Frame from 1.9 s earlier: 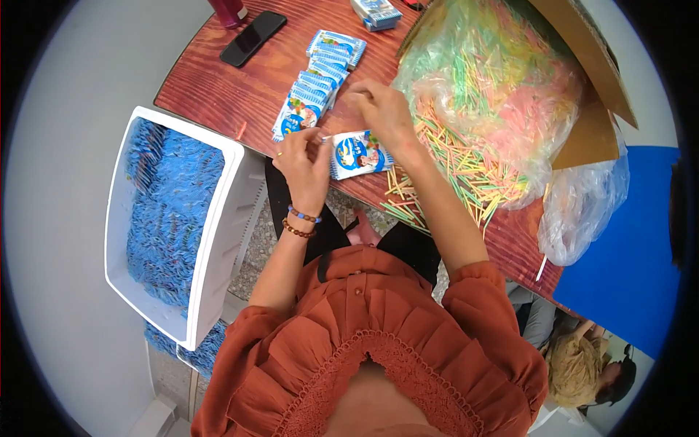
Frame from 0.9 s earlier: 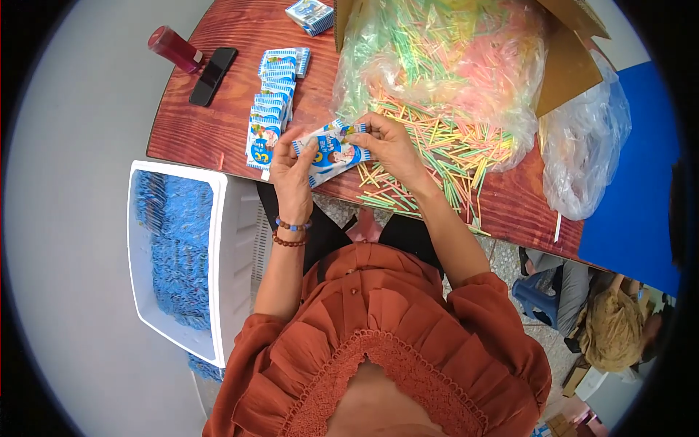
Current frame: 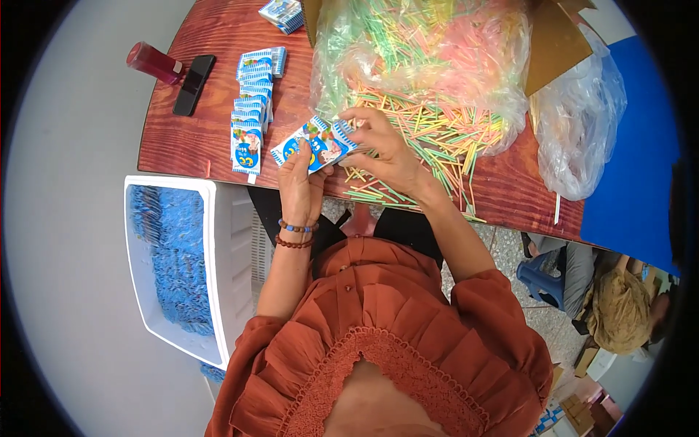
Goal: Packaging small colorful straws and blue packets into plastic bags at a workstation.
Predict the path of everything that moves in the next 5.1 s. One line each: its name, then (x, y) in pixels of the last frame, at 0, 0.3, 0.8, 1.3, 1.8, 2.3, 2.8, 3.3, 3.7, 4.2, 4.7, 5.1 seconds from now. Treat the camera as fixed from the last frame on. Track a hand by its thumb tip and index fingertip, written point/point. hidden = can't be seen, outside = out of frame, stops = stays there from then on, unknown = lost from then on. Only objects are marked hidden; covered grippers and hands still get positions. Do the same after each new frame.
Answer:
blue and white printed packet: (324, 147) (334, 156) (325, 151) (333, 144) (345, 133) (341, 131) (348, 126) (354, 112) (350, 95) (363, 86) (244, 157) (245, 151)
bunch of colorful straws: hidden hidden hidden (410, 102) (419, 82) (391, 96) (395, 103) (384, 94) hidden hidden hidden hidden
single green straw: hidden hidden hidden hidden hidden hidden hidden hidden (338, 126) (283, 108) stops
left hand: (302, 142)/(320, 144) (307, 146)/(324, 146) (299, 145)/(316, 147) (306, 139)/(324, 139) (318, 128)/(336, 127) (320, 126)/(337, 120) (323, 120)/(340, 113) (331, 110)/(348, 103) (330, 97)/(347, 86) (341, 87)/(351, 78) (240, 167)/(222, 164) (272, 160)/(251, 153)
right hand: (348, 164)/(339, 144) (369, 168)/(361, 155) (404, 126)/(403, 117) (403, 106)/(399, 89) (421, 71)/(408, 71) (384, 92)/(370, 90) (383, 100)/(361, 92) (391, 77)/(363, 70) (382, 69)/(362, 54) (389, 89)/(384, 81) (249, 136)/(258, 133) (324, 114)/(331, 109)

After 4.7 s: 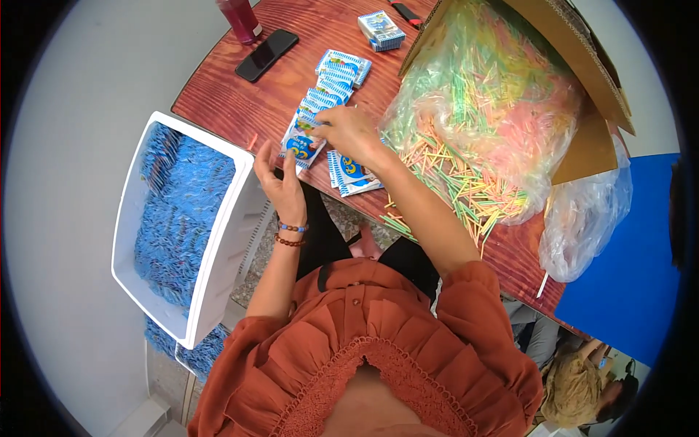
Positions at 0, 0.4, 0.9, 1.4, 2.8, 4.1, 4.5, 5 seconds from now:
blue and white printed packet: (356, 170) (356, 170) (373, 159) (383, 161) (404, 179) (409, 182) (411, 178) (415, 163)
bunch of colorful straws: hidden hidden hidden hidden hidden (476, 174) (503, 164) (490, 148)
left hand: (291, 152)/(273, 142) (323, 160)/(306, 144) (341, 153)/(335, 154) (362, 153)/(363, 150) (372, 155)/(382, 159) (379, 159)/(389, 160) (382, 157)/(391, 159) (384, 148)/(397, 152)
right hand: (315, 128)/(322, 129) (391, 139)/(396, 137) (404, 151)/(403, 146) (390, 166)/(387, 160) (502, 203)/(502, 195) (478, 184)/(476, 168) (491, 165)/(485, 160) (481, 139)/(475, 132)

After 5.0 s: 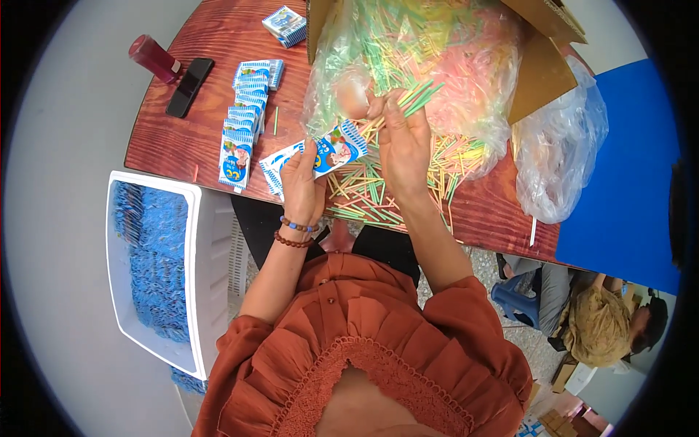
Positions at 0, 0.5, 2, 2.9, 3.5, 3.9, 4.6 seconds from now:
blue and white printed packet: (335, 149) (335, 148) (258, 130) (244, 144) hidden hidden hidden
batch of filled blue packets: (245, 116) (245, 116) (245, 116) (245, 116) (250, 120) (231, 154) (225, 162)
bunch of colorful straws: (406, 106) (383, 115) hidden hidden hidden hidden hidden
left hand: (307, 142)/(323, 142) (310, 141)/(325, 139) (229, 154)/(233, 140) (265, 148)/(217, 130) (263, 145)/(214, 132) (259, 166)/(208, 152) (254, 172)/(197, 161)
right hand: (393, 100)/(384, 95) (366, 114)/(349, 106) (276, 125)/(276, 124) (294, 98)/(297, 85) (246, 84)/(260, 80) (224, 127)/(229, 117) (247, 167)/(230, 140)

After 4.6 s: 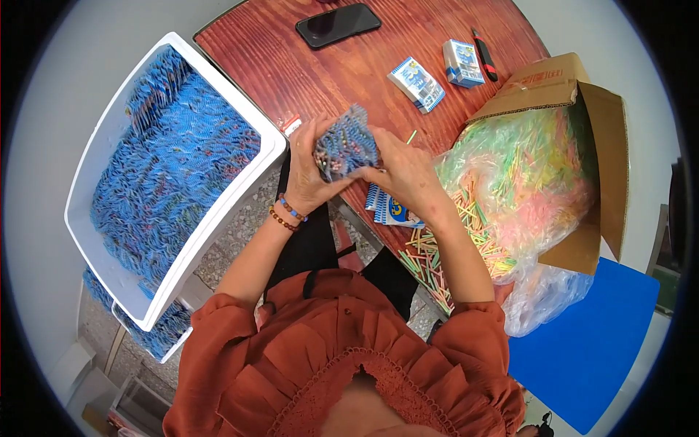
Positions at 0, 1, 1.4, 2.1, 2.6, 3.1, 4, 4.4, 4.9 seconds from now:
batch of filled blue packets: (346, 145) (339, 148) (336, 152) (344, 140) (355, 137) (197, 125) (123, 130) (125, 126) (124, 124)
left hand: (357, 172)/(318, 119) (355, 172)/(308, 114) (337, 161)/(307, 123) (364, 173)/(305, 108) (374, 164)/(325, 102) (242, 145)/(183, 111) (147, 142)/(112, 142) (145, 143)/(117, 140) (144, 137)/(116, 143)
right hand: (366, 170)/(369, 130) (373, 167)/(358, 126) (375, 136)/(361, 110) (333, 176)/(351, 116) (347, 146)/(360, 118) (199, 123)/(209, 94) (125, 116)/(125, 101) (145, 138)/(143, 137) (146, 132)/(144, 132)

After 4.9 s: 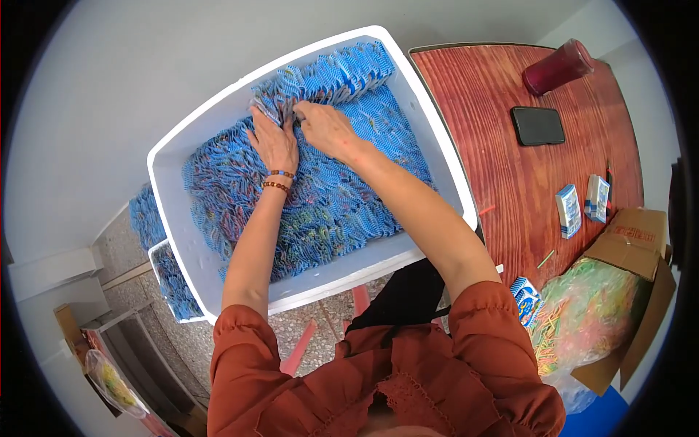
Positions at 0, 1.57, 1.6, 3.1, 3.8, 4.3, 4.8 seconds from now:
batch of filled blue packets: (278, 95) (293, 100) stops
blue and white printed packet: (525, 300) (525, 300) (525, 300) (519, 321) (515, 326) (513, 334) (502, 309)
left hand: (290, 118)/(252, 108) (383, 148)/(379, 112) (407, 171)/(409, 141) (525, 317)/(527, 313) (522, 317)/(522, 313) (520, 321)/(518, 325) (503, 304)/(503, 310)
right hand: (305, 119)/(300, 117) (539, 290)/(541, 282) (536, 295)/(540, 287) (526, 328)/(522, 328) (526, 332)/(525, 326) (539, 354)/(532, 350) (543, 290)/(541, 284)

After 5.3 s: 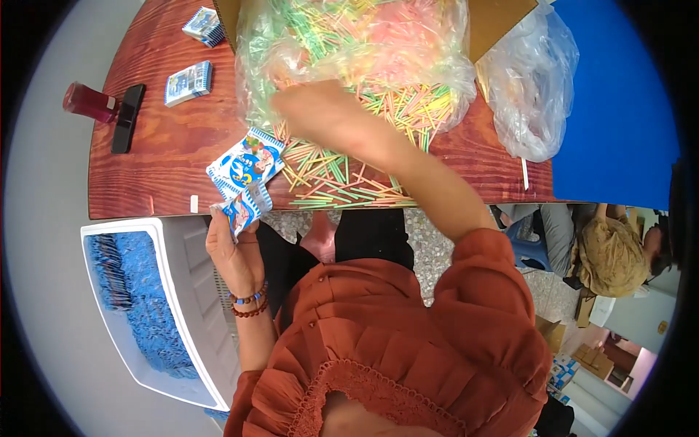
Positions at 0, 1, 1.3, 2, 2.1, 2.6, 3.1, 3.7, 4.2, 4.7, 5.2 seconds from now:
blue and white printed packet: (244, 209) (286, 188) (293, 173) (289, 156) (290, 154) (279, 144) (209, 134) (188, 90) stops
blue and white printed packet: (247, 163) (247, 163) (247, 163) (247, 163) (247, 163) (247, 163) (247, 163) (247, 163) (241, 163) (224, 155) (225, 159)
bunch of colorful straws: hidden (410, 102) (392, 89) (338, 114) (335, 121) hidden hidden hidden hidden hidden hidden
left hand: (215, 213)/(233, 204) (255, 189)/(271, 185) (263, 179)/(277, 174) (256, 159)/(272, 149) (254, 161)/(269, 149) (253, 151)/(264, 139) (200, 153)/(211, 129) (167, 181)/(163, 168) (238, 165)/(220, 166) (216, 155)/(208, 153) (217, 148)/(217, 146)
right hand: (288, 123)/(282, 116) (415, 102)/(410, 93) (388, 82)/(376, 83) (337, 106)/(322, 93) (329, 116)/(316, 105) (298, 120)/(282, 96) (248, 126)/(246, 119) (192, 82)/(200, 79) (221, 107)/(221, 94) (246, 132)/(248, 124) (255, 135)/(251, 133)

